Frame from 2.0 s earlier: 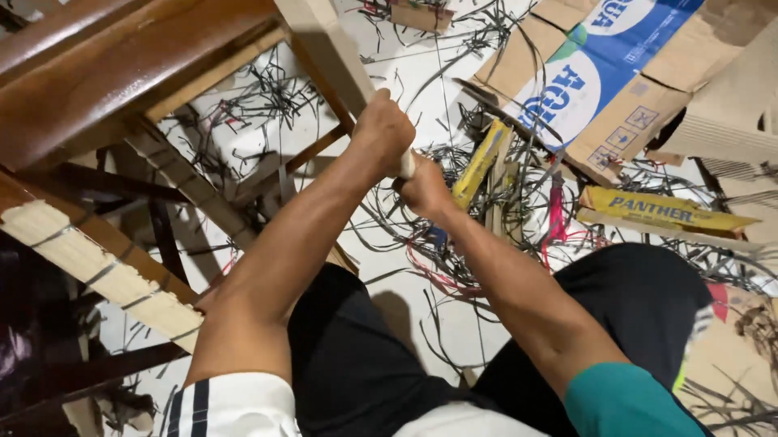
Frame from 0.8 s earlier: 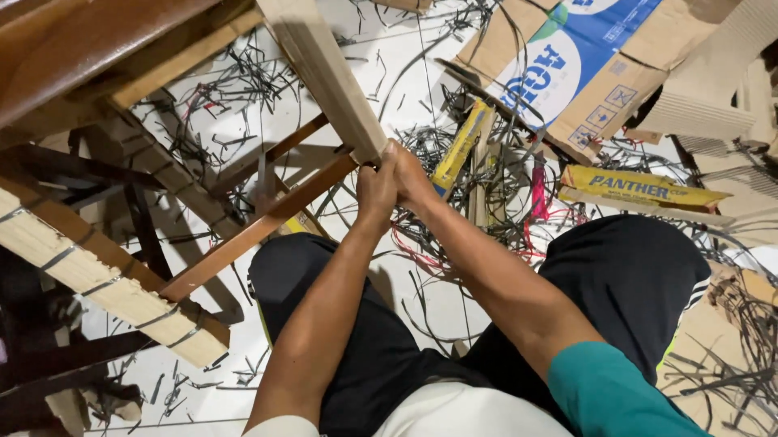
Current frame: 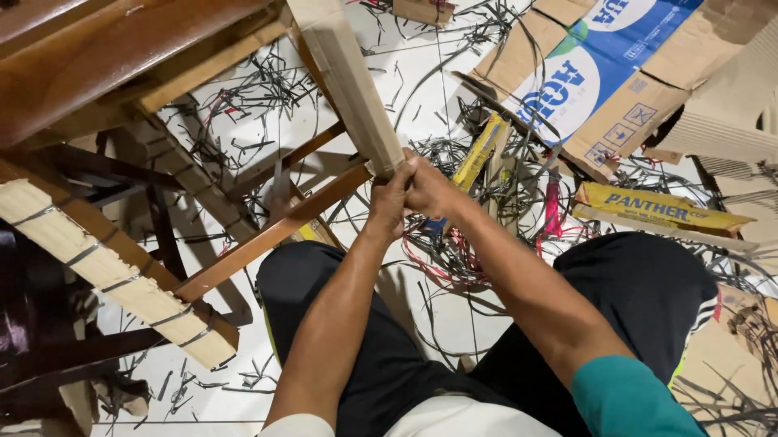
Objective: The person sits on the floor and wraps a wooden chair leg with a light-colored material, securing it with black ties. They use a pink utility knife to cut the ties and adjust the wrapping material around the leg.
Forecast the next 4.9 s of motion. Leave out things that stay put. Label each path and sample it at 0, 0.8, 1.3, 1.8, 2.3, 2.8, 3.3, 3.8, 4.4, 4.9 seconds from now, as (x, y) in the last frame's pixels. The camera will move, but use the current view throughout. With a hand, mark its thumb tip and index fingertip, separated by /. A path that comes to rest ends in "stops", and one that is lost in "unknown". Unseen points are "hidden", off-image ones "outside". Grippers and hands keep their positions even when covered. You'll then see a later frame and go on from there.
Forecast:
beige corrugated cardboard strip: (349, 79) (345, 72) (352, 79) (353, 81) (354, 83) (355, 90) (360, 102) (360, 96) (357, 99) (354, 102)
left hand: (422, 156)/(404, 166) (423, 188)/(418, 174) (449, 211)/(442, 195) (400, 236)/(405, 202) (415, 184)/(412, 194) (413, 179)/(380, 177) (405, 180)/(395, 185) (405, 184)/(396, 201) (365, 142)/(353, 125) (363, 150)/(341, 120)
right hand: (389, 196)/(386, 170) (345, 106)/(353, 81) (350, 117)/(364, 80) (347, 115)/(358, 82) (356, 124)/(365, 88) (359, 131)/(361, 89) (342, 124)/(355, 92) (354, 100)/(371, 85) (354, 101)/(363, 89) (356, 109)/(371, 84)

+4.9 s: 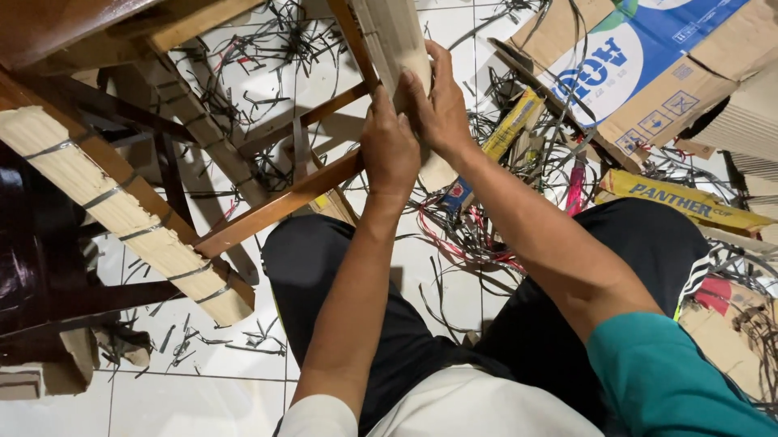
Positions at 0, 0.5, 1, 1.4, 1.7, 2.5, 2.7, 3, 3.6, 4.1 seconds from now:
beige corrugated cardboard strip: (401, 63) (403, 61) (404, 57) (401, 52) (397, 47) (392, 44) (395, 48) stops
long black tie strip: (577, 85) (577, 85) (577, 85) (577, 85) (577, 85) (566, 107) (546, 112) (469, 153) (469, 150) (450, 160)
left hand: (402, 117)/(383, 82) (384, 113)/(377, 103) (423, 166)/(415, 157) (425, 153)/(435, 147) (427, 164)/(418, 145) (465, 158)/(449, 150) (464, 159)/(451, 150) (466, 166)/(459, 149) (476, 153)/(449, 149) (442, 146)/(436, 142)
right hand: (408, 70)/(420, 44) (409, 101)/(414, 51) (412, 112)/(414, 49) (413, 112)/(415, 51) (409, 111)/(416, 50) (532, 136)/(564, 131) (523, 127)/(521, 128) (461, 168)/(454, 147) (471, 158)/(476, 170) (446, 174)/(454, 154)

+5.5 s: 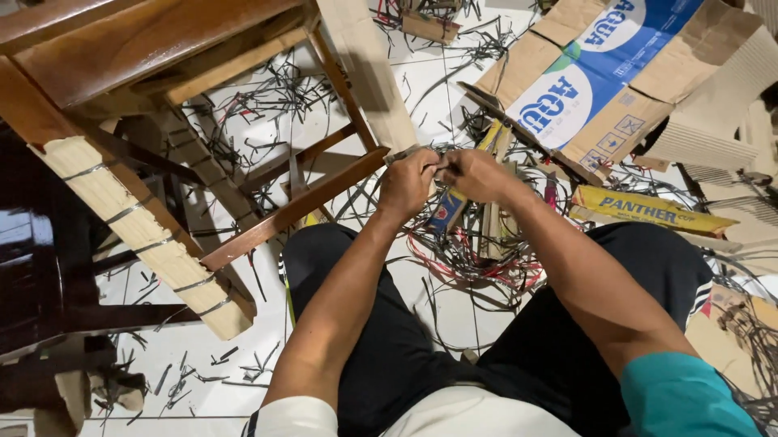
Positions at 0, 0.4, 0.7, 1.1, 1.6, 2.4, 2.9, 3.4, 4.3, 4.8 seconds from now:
beige corrugated cardboard strip: (371, 73) (373, 75) (373, 77) (372, 76) (374, 75) (377, 80) (375, 81) (377, 86) stops
long black tie strip: (435, 161) (440, 151) (452, 138) (448, 127) (445, 134) (454, 130) (433, 148) (430, 163) (419, 173) (409, 180)
left hand: (436, 168)/(439, 159) (437, 167)/(438, 157) (438, 162)/(435, 154) (435, 155)/(434, 163) (436, 156)/(437, 158) (433, 152)/(429, 141) (433, 149)/(436, 157) (430, 143)/(433, 157) (409, 161)/(413, 160) (405, 171)/(417, 178)
right hand: (443, 181)/(447, 180) (455, 151)/(458, 163) (480, 124)/(478, 138) (511, 94)/(513, 89) (445, 147)/(441, 152) (485, 99)/(478, 112) (450, 142)/(442, 148) (455, 163)/(432, 159) (425, 179)/(423, 176) (423, 183)/(417, 175)

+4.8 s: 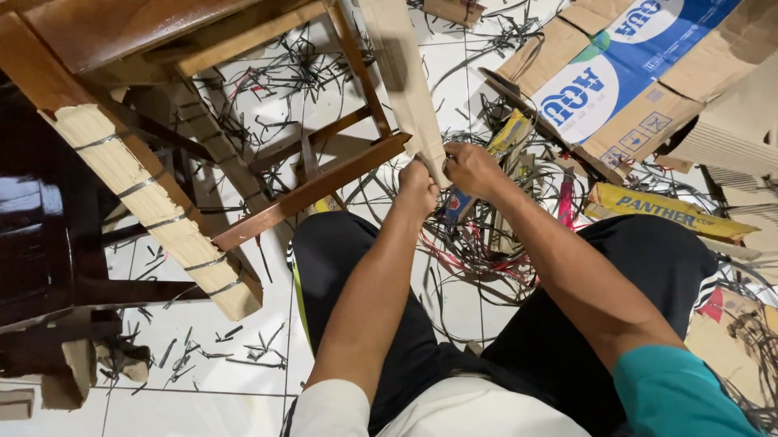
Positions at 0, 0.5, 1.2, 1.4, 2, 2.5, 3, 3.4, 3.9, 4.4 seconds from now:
long black tie strip: (430, 170) (426, 169) (421, 170) (422, 172) (441, 168) (455, 158) (461, 153) (461, 155) (456, 143) (467, 157)
left hand: (422, 159)/(434, 167) (419, 165)/(418, 162) (408, 176)/(412, 172) (405, 173)/(412, 173) (445, 173)/(448, 185) (447, 163)/(449, 160) (447, 161)/(449, 152) (458, 161)/(457, 154) (456, 151)/(456, 159) (450, 166)/(456, 158)
right hand: (444, 173)/(438, 165) (445, 169)/(434, 159) (445, 166)/(439, 169) (433, 187)/(442, 185) (450, 178)/(449, 180) (454, 171)/(458, 179) (476, 157)/(477, 166) (469, 152)/(470, 160) (472, 151)/(464, 152) (458, 169)/(459, 167)

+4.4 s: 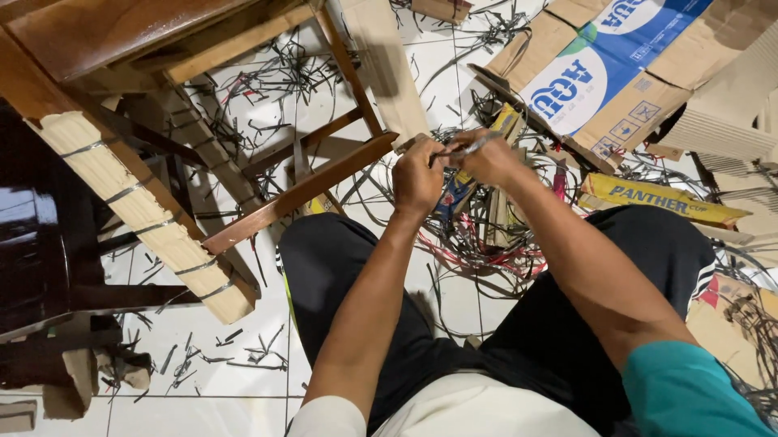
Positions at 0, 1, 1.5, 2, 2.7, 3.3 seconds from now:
long black tie strip: (455, 149) (458, 151) (449, 153) (450, 159) (429, 160) (432, 154)
left hand: (439, 159)/(444, 150) (435, 155)/(439, 139) (433, 158)/(421, 139) (432, 154)/(436, 148) (400, 166)/(405, 168) (405, 168)/(406, 167)
right hand: (446, 161)/(448, 160) (443, 138)/(445, 131) (440, 141)/(445, 130) (438, 130)/(437, 133) (449, 128)/(446, 137) (457, 130)/(453, 135)

